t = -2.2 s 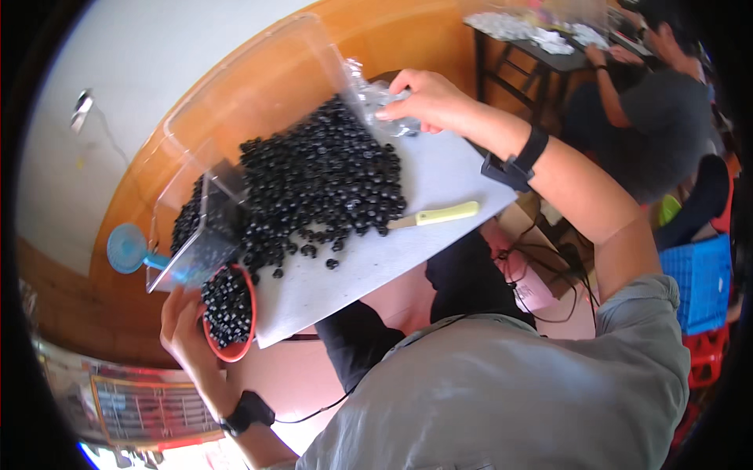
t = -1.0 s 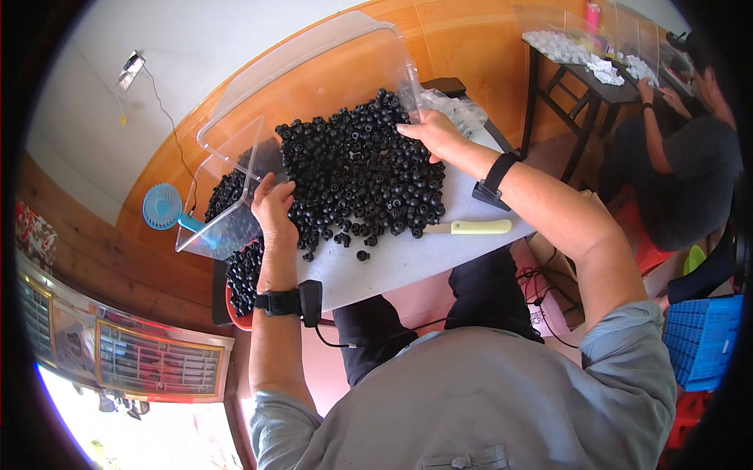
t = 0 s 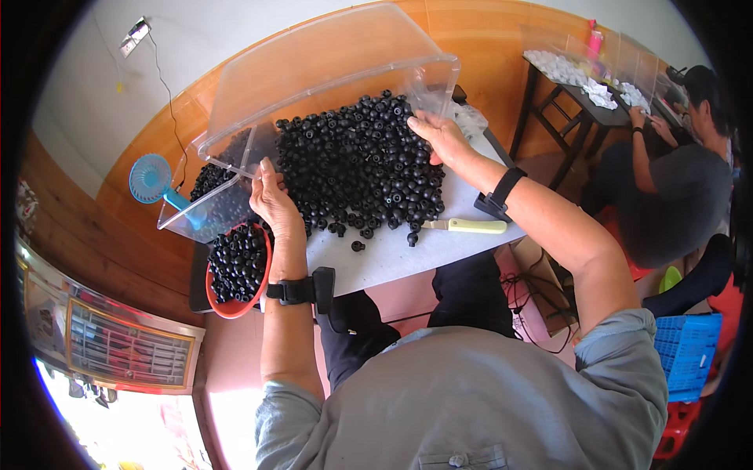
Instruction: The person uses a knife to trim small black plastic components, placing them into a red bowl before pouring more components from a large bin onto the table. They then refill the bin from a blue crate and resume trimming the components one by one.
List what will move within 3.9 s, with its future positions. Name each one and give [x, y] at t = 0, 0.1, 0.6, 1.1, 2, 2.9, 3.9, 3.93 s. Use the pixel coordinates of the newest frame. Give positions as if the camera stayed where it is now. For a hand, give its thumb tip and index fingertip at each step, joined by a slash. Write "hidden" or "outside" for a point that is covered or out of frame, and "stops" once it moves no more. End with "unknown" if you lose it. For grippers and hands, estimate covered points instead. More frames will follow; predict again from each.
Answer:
large clear plastic bin: [329, 94] [330, 94] [330, 89] [326, 93] [331, 98] [331, 113] stops
left hand: [263, 160]/[271, 162] [263, 162]/[269, 160] [262, 167]/[264, 159] [259, 169]/[259, 159] [266, 171]/[261, 158] [260, 170]/[255, 156] [259, 172]/[248, 156] [258, 172]/[248, 156]
right hand: [407, 120]/[415, 116] [407, 119]/[414, 116] [408, 117]/[412, 110] [408, 119]/[410, 106] [413, 115]/[416, 126] [410, 113]/[410, 102] [418, 102]/[418, 89] [418, 102]/[419, 88]

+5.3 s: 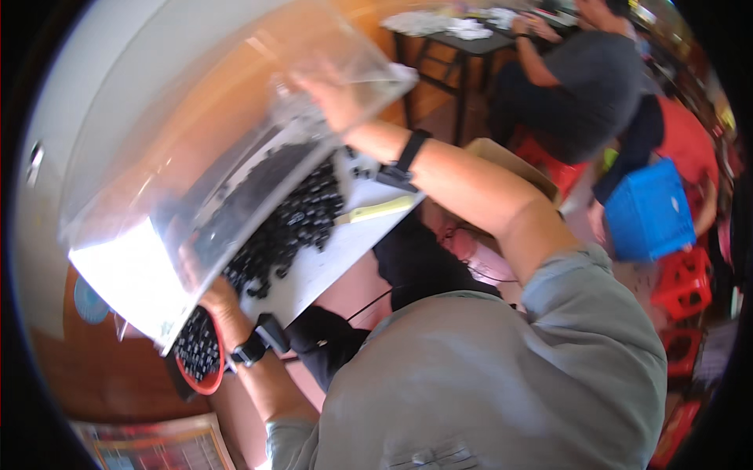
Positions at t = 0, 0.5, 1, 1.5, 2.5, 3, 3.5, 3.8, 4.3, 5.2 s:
large clear plastic bin: [218, 153] [298, 73] [654, 138] [607, 227] [624, 217] [620, 214] [620, 206] [616, 243] stops
left hand: [185, 245]/[175, 231] [221, 231]/[203, 211] [232, 225]/[220, 205] [240, 220]/[229, 203] [232, 227]/[221, 213] [227, 233]/[218, 220] [223, 234]/[218, 222] [228, 229]/[219, 217] [220, 224]/[214, 218] [219, 220]/[216, 217]
right hand: [295, 80]/[297, 75] [433, 32]/[431, 38] [595, 161]/[593, 152] [561, 242]/[556, 246] [585, 231]/[579, 233] [582, 228]/[575, 231] [588, 222]/[582, 226] [586, 219]/[579, 225] [563, 249]/[558, 254] [552, 260]/[550, 266]

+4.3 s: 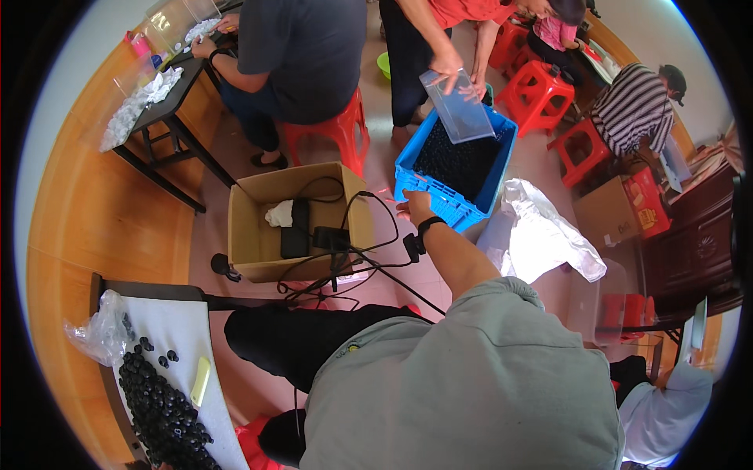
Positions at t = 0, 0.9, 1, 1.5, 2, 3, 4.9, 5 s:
right hand: [402, 188]/[402, 195] [400, 204]/[404, 209] [404, 201]/[407, 206] [427, 201]/[430, 209] [446, 204]/[446, 196] [437, 183]/[441, 188] [449, 169]/[455, 176] [443, 175]/[449, 180]

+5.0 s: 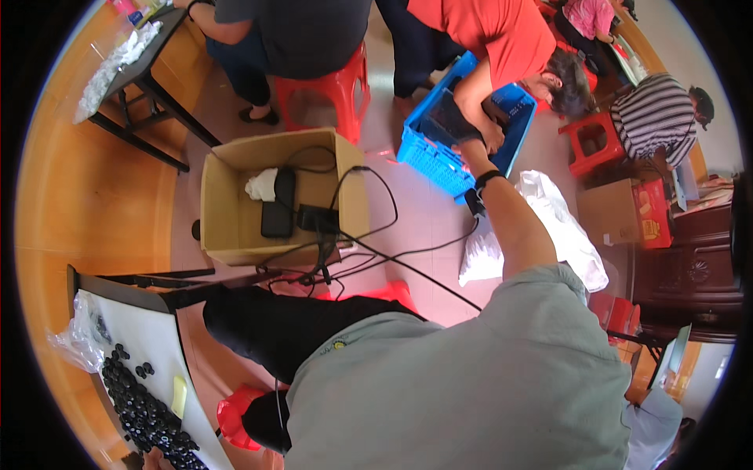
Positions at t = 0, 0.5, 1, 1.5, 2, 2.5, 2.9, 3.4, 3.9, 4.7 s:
left hand: [152, 458]/[150, 454] [160, 459]/[154, 457] [161, 457]/[158, 455] [165, 459]/[158, 456] [166, 467]/[163, 464] [165, 466]/[167, 462] [170, 459]/[167, 457] [173, 457]/[169, 457] [177, 457]/[172, 458] [181, 463]/[175, 461]
right hand: [448, 147]/[454, 153] [430, 175]/[435, 181] [428, 183]/[435, 191] [421, 190]/[425, 192] [414, 202]/[419, 205] [410, 209]/[415, 216] [408, 215]/[414, 220] [404, 210]/[411, 220] [404, 210]/[412, 222] [395, 220]/[402, 228]

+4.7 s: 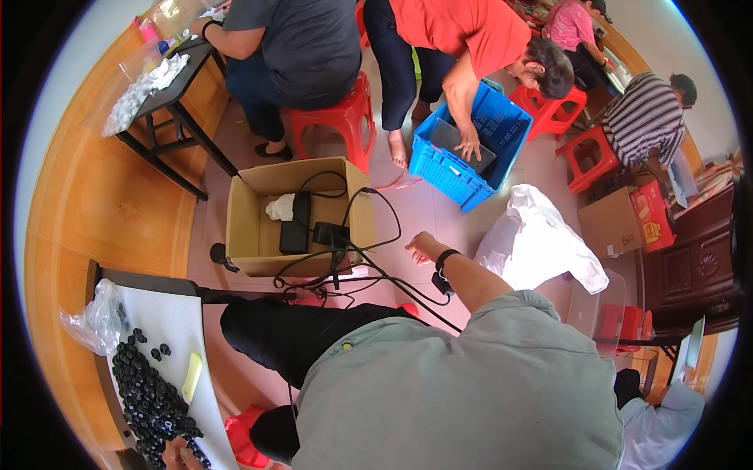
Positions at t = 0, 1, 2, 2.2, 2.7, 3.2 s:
large clear plastic bin: [461, 147] [461, 147] [461, 147] [461, 147] [461, 147] [515, 83]
left hand: [178, 446]/[172, 444] [174, 445]/[166, 444] [180, 436]/[161, 426] [183, 433]/[160, 415] [285, 358]/[233, 267] [362, 170]/[343, 152]
right hand: [403, 245]/[410, 253] [407, 235]/[414, 248] [461, 193]/[458, 207] [488, 172]/[484, 184] [498, 162]/[477, 169] [468, 140]/[454, 130]

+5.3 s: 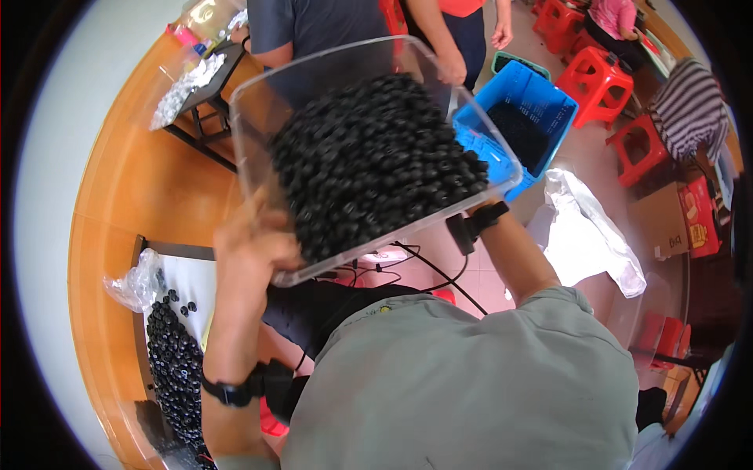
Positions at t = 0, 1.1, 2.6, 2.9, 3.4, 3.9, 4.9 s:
large clear plastic bin: [371, 162] [425, 100] [413, 73] [412, 72] [396, 54] [338, 23] [318, 23]
left hand: [282, 241]/[270, 199] [369, 178]/[380, 145] [354, 162]/[362, 145] [352, 162]/[365, 141] [353, 158]/[366, 135] [356, 142]/[365, 132] [358, 143]/[367, 127]
right hand: [445, 164]/[433, 164] [472, 186]/[464, 183] [461, 169]/[454, 167] [460, 171]/[453, 170] [463, 165]/[457, 163] [489, 158]/[478, 154] [488, 143]/[476, 138]

